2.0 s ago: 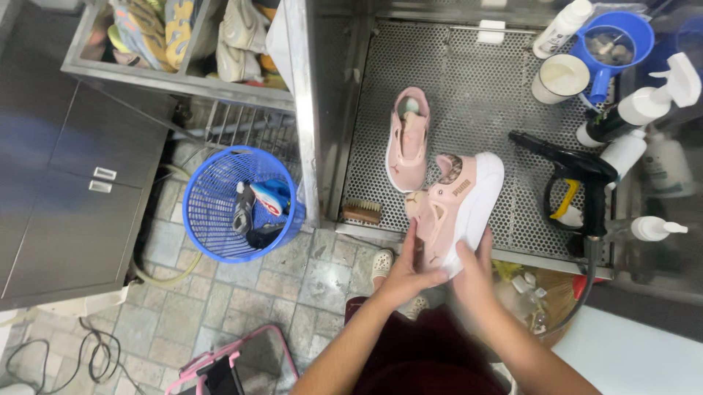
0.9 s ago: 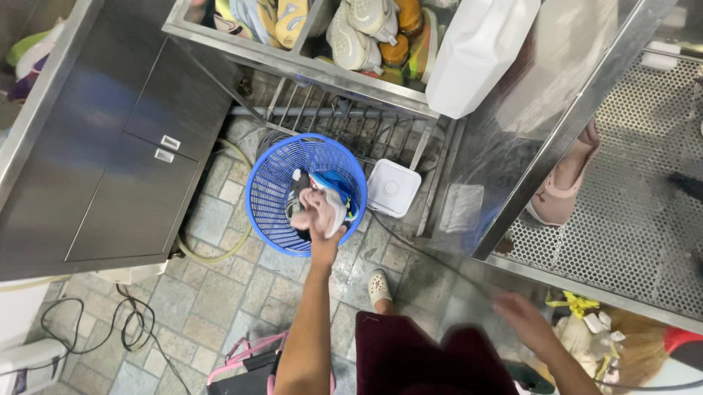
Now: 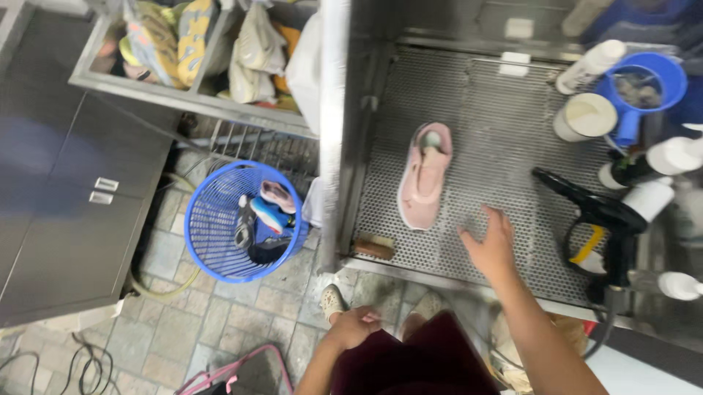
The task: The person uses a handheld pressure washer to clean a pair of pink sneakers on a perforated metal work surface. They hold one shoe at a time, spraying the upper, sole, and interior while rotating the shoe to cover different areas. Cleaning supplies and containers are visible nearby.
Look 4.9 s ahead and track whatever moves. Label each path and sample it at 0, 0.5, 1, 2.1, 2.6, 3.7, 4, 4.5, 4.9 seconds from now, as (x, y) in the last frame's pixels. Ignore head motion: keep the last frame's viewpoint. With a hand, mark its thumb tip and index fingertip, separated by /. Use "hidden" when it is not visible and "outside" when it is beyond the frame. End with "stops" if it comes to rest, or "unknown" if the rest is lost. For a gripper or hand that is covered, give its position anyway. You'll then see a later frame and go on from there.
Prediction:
pink sneaker with white sole: (424, 177) (397, 182) (457, 209) (534, 184) (539, 156) (547, 158) (545, 163) (525, 178) (533, 181)
black pressure washer gun with yellow trigger: (606, 212) (578, 195) (592, 253) (680, 287) (697, 291) (696, 278) (690, 271) outside (702, 298)
left hand: (379, 325)/(376, 318) (411, 198)/(378, 171) (464, 231)/(454, 223) (523, 193)/(505, 182) (533, 175)/(533, 168) (551, 197)/(550, 167) (553, 200)/(549, 175) (527, 196)/(527, 179) (546, 203)/(545, 167)
right hand: (467, 233)/(490, 208) (569, 241)/(610, 221) (581, 284)/(576, 271) (661, 315)/(639, 301) (667, 311)/(645, 318) (656, 300)/(653, 324) (647, 291)/(654, 322) (669, 326)/(652, 328) (664, 323)/(661, 339)

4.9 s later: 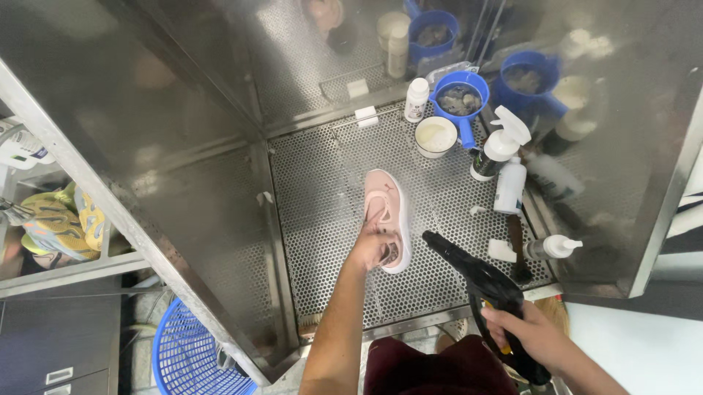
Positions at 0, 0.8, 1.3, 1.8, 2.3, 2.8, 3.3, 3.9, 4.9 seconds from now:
pink sneaker with white sole: (387, 219) (381, 221) (381, 220) (379, 221) (379, 221) (380, 243) (388, 244) stops
black pressure washer gun with yellow trigger: (488, 283) (476, 273) (472, 274) (466, 276) (463, 265) (487, 274) (495, 289) (494, 264) (472, 239)
left hand: (395, 237)/(386, 207) (387, 239)/(377, 208) (387, 238)/(375, 207) (383, 239)/(371, 208) (383, 239)/(373, 209) (373, 260)/(373, 228) (399, 250)/(395, 227) stops
right hand: (487, 312)/(495, 325) (474, 299)/(488, 317) (466, 299)/(488, 321) (461, 301)/(484, 324) (458, 289)/(475, 306) (480, 298)/(489, 312) (495, 316)/(508, 330) (488, 287)/(505, 305) (466, 259)/(482, 276)

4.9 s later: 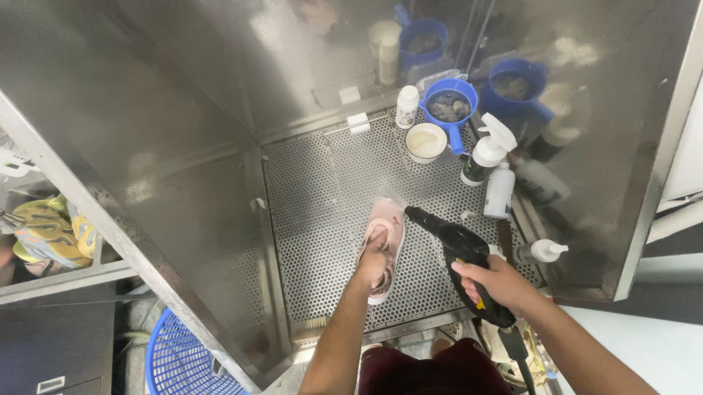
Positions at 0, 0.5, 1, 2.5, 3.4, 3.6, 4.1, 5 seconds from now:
pink sneaker with white sole: (381, 248) (381, 249) (384, 250) (371, 221) (395, 217) stops
black pressure washer gun with yellow trigger: (461, 245) (455, 250) (464, 255) (492, 277) (495, 277) (485, 272) (482, 282) (476, 254)
left hand: (392, 257)/(389, 233) (392, 256)/(388, 232) (390, 249)/(392, 230) (356, 253)/(350, 217) (392, 245)/(379, 231) (392, 244)/(374, 217) stops
right hand: (455, 265)/(471, 281) (446, 271)/(465, 285) (461, 279)/(465, 290) (487, 304)/(496, 310) (488, 301)/(503, 319) (481, 296)/(501, 318) (475, 304)/(497, 323) (469, 279)/(475, 285)

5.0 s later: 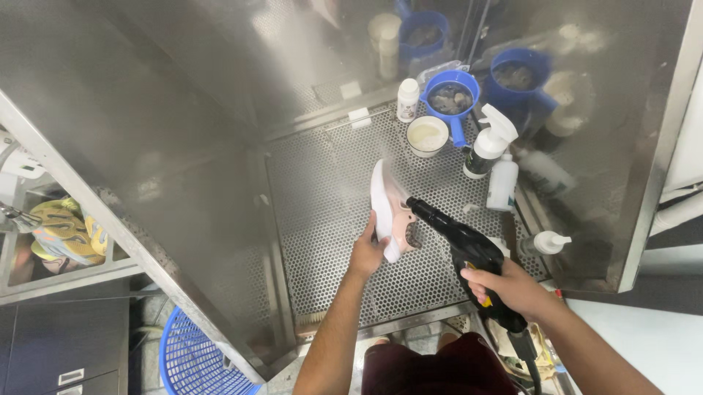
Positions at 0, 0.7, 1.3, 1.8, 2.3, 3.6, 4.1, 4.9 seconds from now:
pink sneaker with white sole: (391, 212) (392, 207) (363, 210) (360, 211) (360, 209) (362, 208) (359, 210) (352, 206)
black pressure washer gun with yellow trigger: (471, 248) (511, 279) (484, 272) (458, 267) (455, 264) (450, 265) (493, 275) (485, 263)
left hand: (388, 238)/(372, 212) (408, 229)/(386, 192) (366, 237)/(360, 188) (363, 238)/(358, 190) (364, 238)/(357, 189) (368, 239)/(358, 188) (347, 209)/(356, 196) (358, 203)/(337, 194)
right hand: (465, 273)/(471, 279) (505, 306)/(507, 311) (480, 304)/(496, 297) (460, 302)/(476, 302) (453, 295)/(464, 296) (447, 296)/(461, 303) (484, 302)/(494, 313) (473, 289)/(479, 295)

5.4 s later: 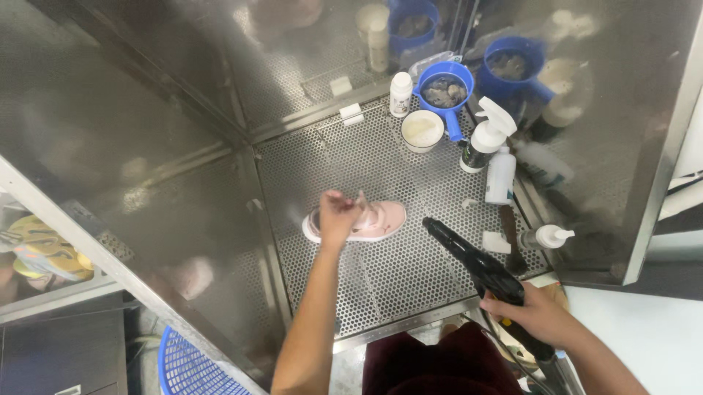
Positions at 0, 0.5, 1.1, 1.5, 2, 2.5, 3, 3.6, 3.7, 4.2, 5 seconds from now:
pink sneaker with white sole: (357, 221) (353, 222) (359, 203) (359, 216) stops
black pressure washer gun with yellow trigger: (488, 273) (495, 281) (490, 288) (483, 293) (487, 291) (494, 288) (496, 282) (489, 292) (490, 292) (494, 291) (496, 293)
left hand: (362, 203)/(342, 191) (391, 237)/(370, 206) (362, 207)/(364, 199) (346, 205)/(351, 195) (354, 198)/(365, 189) (335, 199)/(364, 192) (340, 197)/(368, 193) (329, 195)/(368, 191) stops
right hand: (483, 305)/(487, 307) (490, 309)/(497, 315) (486, 319)/(490, 320) (477, 322)/(489, 331) (485, 320)/(497, 330) (487, 318)/(496, 324) (488, 311)/(497, 318) (485, 321)/(497, 326) (483, 321)/(495, 325) (490, 321)/(499, 326) (492, 324)/(501, 327)

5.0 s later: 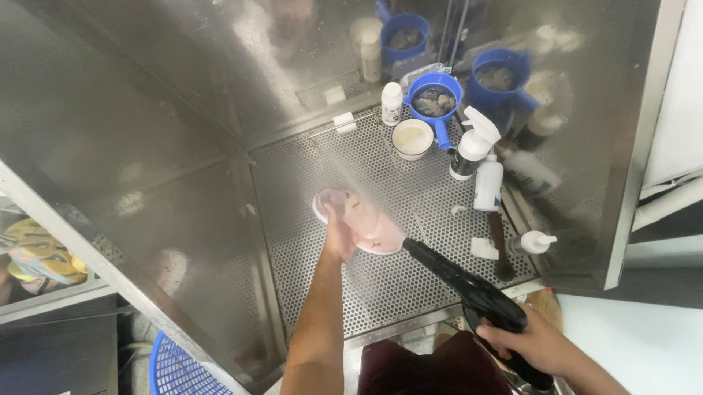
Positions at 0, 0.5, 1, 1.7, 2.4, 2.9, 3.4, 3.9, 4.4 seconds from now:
pink sneaker with white sole: (358, 222) (358, 219) (358, 220) (358, 222) (360, 222) (366, 224) (354, 197) (326, 197) (325, 198)
black pressure washer gun with yellow trigger: (487, 300) (492, 290) (491, 291) (458, 276) (464, 277) (477, 290) (489, 296) (457, 295) (427, 283)
left hand: (325, 202)/(361, 196) (406, 234)/(398, 215) (382, 224)/(386, 212) (365, 226)/(362, 200) (366, 227)/(363, 204) (362, 215)/(373, 208) (331, 193)/(337, 183) (336, 220)/(330, 207) (330, 212)/(323, 205)
right hand: (481, 330)/(491, 334) (484, 317)/(489, 319) (486, 321)/(490, 318) (452, 304)/(467, 315) (457, 307)/(467, 312) (467, 322)/(477, 323) (481, 328)/(490, 322) (455, 327)/(467, 328) (423, 311)/(439, 320)

